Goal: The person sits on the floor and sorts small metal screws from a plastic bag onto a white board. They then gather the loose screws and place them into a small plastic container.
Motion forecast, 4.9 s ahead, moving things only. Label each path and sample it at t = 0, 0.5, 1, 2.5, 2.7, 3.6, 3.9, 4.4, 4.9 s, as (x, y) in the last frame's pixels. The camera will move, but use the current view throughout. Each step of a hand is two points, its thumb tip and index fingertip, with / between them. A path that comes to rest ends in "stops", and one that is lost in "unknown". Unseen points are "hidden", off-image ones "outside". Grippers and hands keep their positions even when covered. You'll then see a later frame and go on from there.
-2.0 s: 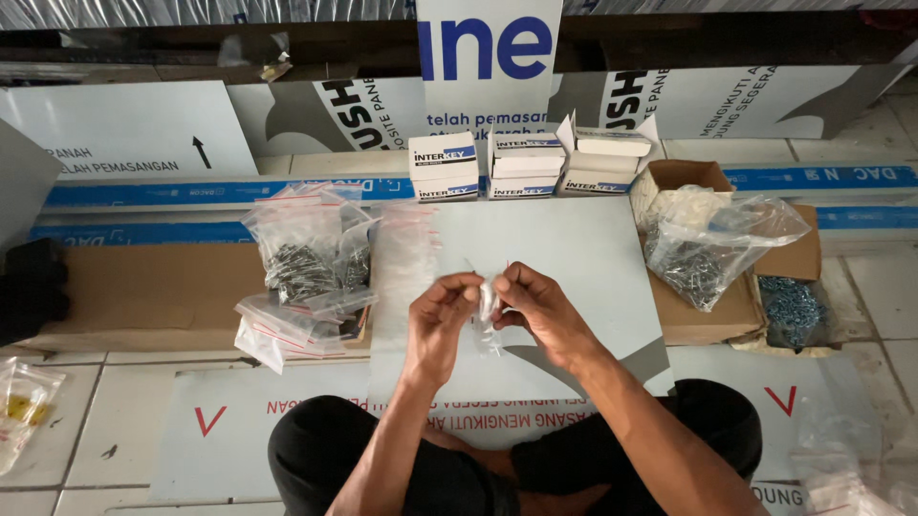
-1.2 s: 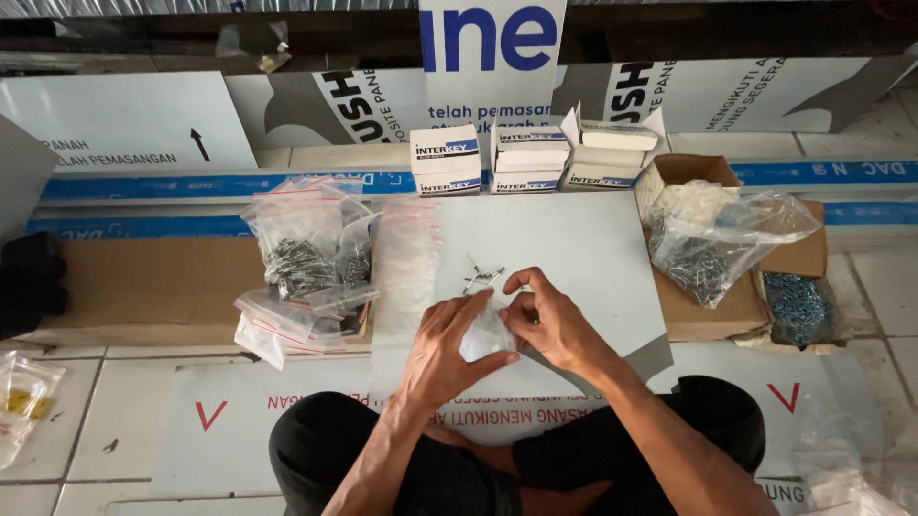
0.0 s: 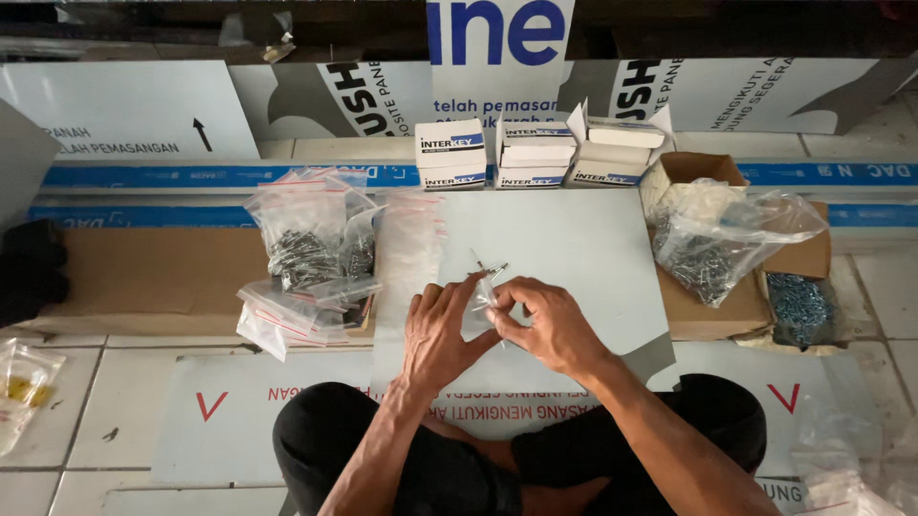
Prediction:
small clear zip bag: (480, 308) (475, 300) (464, 284) (416, 280) stops
large clear plastic bag of screws: (727, 241) (727, 241) (727, 241) (727, 241) (727, 241) (727, 241) (727, 241) (724, 236) (710, 230)
pile of loose metal screws: (488, 275) (488, 275) (488, 275) (514, 284) (522, 285) stops
left hand: (501, 330)/(480, 275) (500, 336)/(477, 266) (484, 299)/(477, 253) (441, 298)/(408, 246) (446, 301)/(410, 243) stops
right hand: (493, 319)/(498, 314) (494, 295)/(478, 287) (492, 281)/(474, 289) (511, 292)/(502, 269) (525, 330)/(527, 257) (504, 289)/(498, 269) (618, 289)/(632, 261) (655, 267)/(761, 220) (694, 265)/(742, 218)

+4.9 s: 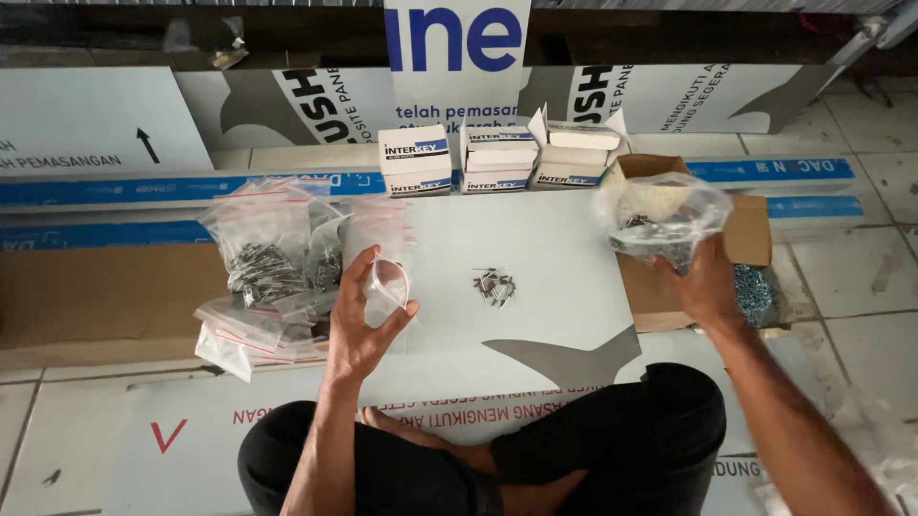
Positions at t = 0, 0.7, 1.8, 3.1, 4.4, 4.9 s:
large clear plastic bag of screws: (664, 224) (577, 265) (566, 265) (532, 267) (537, 268) (539, 264)
right hand: (652, 258)/(692, 211) (624, 261)/(574, 234) (580, 292)/(604, 214) (557, 287)/(560, 256) (561, 283)/(558, 256) (567, 276)/(560, 263)

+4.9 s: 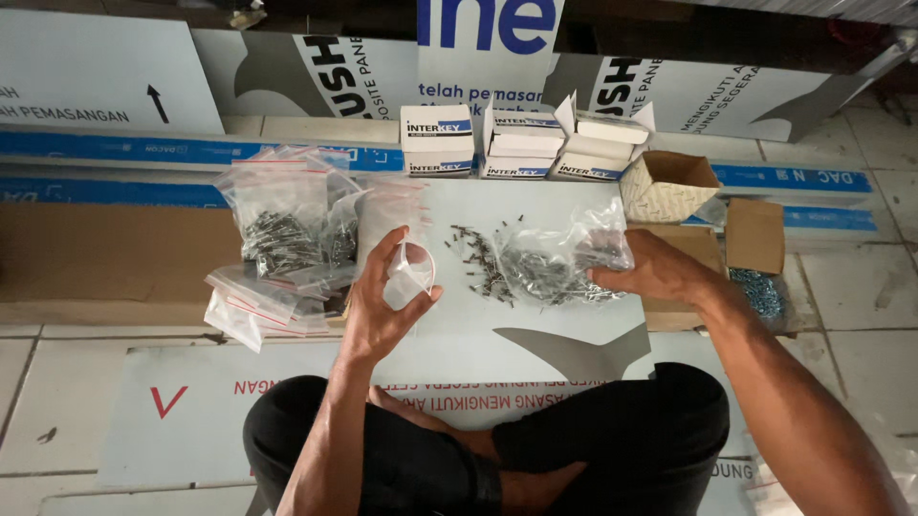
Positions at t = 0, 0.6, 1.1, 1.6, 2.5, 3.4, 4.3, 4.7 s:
large clear plastic bag of screws: (562, 257) (557, 254) (570, 245) (592, 239) (643, 243) (603, 272) (629, 243) (688, 226)
right hand: (591, 271)/(583, 257) (585, 266)/(574, 254) (592, 261)/(583, 243) (608, 260)/(604, 232) (634, 264)/(650, 229) (603, 296)/(615, 277) (615, 269)/(619, 245) (689, 245)/(672, 243)

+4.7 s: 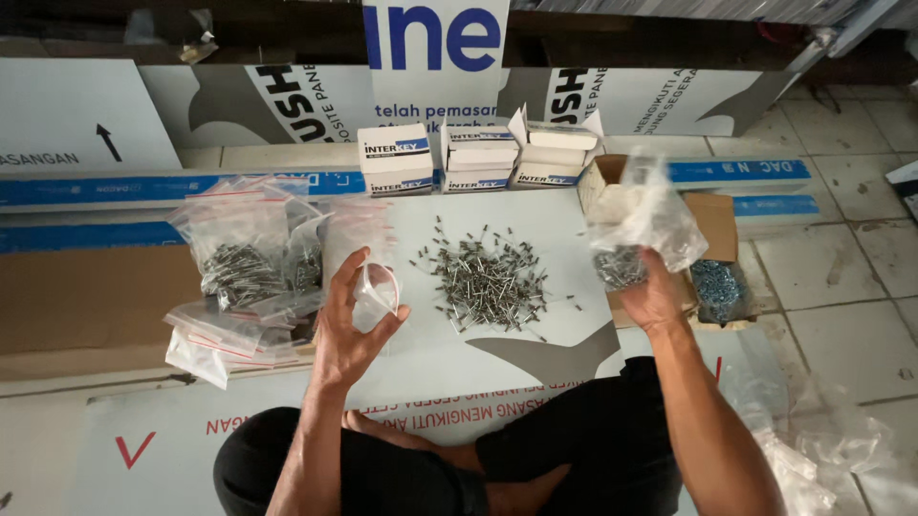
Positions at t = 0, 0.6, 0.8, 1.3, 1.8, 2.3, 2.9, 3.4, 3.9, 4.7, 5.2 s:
large clear plastic bag of screws: (641, 225) (630, 226) (631, 213) (630, 226) (629, 239) (619, 236) (623, 238) (620, 234) (631, 244) stops
right hand: (644, 243)/(628, 242) (654, 249)/(589, 235) (679, 226)/(615, 219) (639, 204)/(653, 230) (625, 228)/(637, 245) (574, 283)/(586, 220) (598, 278)/(627, 216) (599, 285)/(616, 218) (509, 259)/(519, 223) (543, 309)/(566, 276) (497, 273)/(506, 244)

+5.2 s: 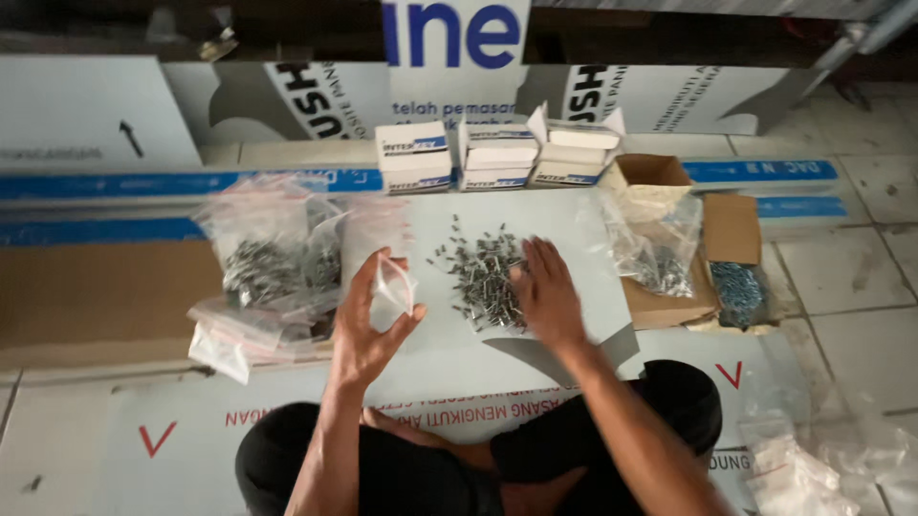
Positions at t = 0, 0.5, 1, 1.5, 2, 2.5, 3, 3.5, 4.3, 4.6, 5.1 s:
small clear zip bag: (392, 292) (381, 290) (382, 290) (400, 290) (419, 292) (433, 287) (439, 292) (425, 284) (431, 289) stops
pile of loose metal screws: (489, 278) (495, 293) (511, 267) (497, 282) stops
left hand: (427, 309)/(384, 250) (418, 306)/(374, 251) (420, 306)/(374, 254) (433, 305)/(392, 250) (445, 304)/(417, 255) (455, 305)/(423, 253) (471, 313)/(435, 260) (456, 298)/(423, 254) (462, 304)/(431, 256) (464, 309)/(432, 259) (462, 311)/(437, 260)
right hand: (516, 273)/(525, 243) (440, 264)/(433, 225) (428, 315)/(419, 271) (550, 286)/(538, 273) (516, 282)/(516, 275) (521, 279)/(522, 274) (473, 270)/(465, 264) (532, 284)/(524, 268) (536, 255)/(538, 256) (535, 252)/(535, 254) (471, 258)/(471, 252)

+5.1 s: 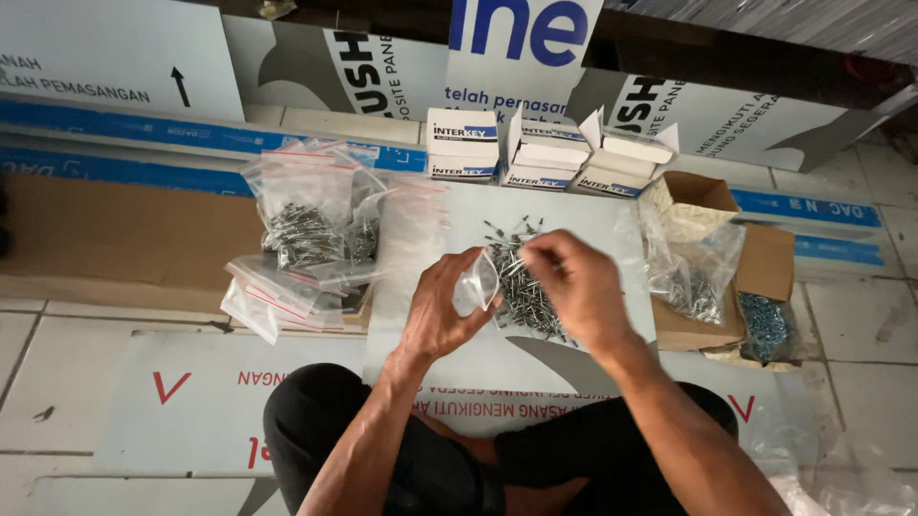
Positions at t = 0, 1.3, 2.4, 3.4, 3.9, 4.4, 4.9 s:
small clear zip bag: (476, 285) (440, 277) (449, 281) (455, 284) (458, 283) (456, 287) (464, 292)
pile of loose metal screws: (526, 285) (538, 271) stops
left hand: (500, 306)/(483, 251) (467, 280)/(445, 253) (487, 288)/(455, 260) (493, 289)/(461, 259) (495, 294)/(466, 259) (486, 299)/(460, 263) (495, 299)/(470, 273)
right hand: (523, 255)/(524, 249) (490, 314)/(499, 307) (567, 296)/(564, 275) (560, 299)/(560, 292) (563, 262)/(562, 263) (473, 279)/(463, 271) (537, 290)/(523, 276)

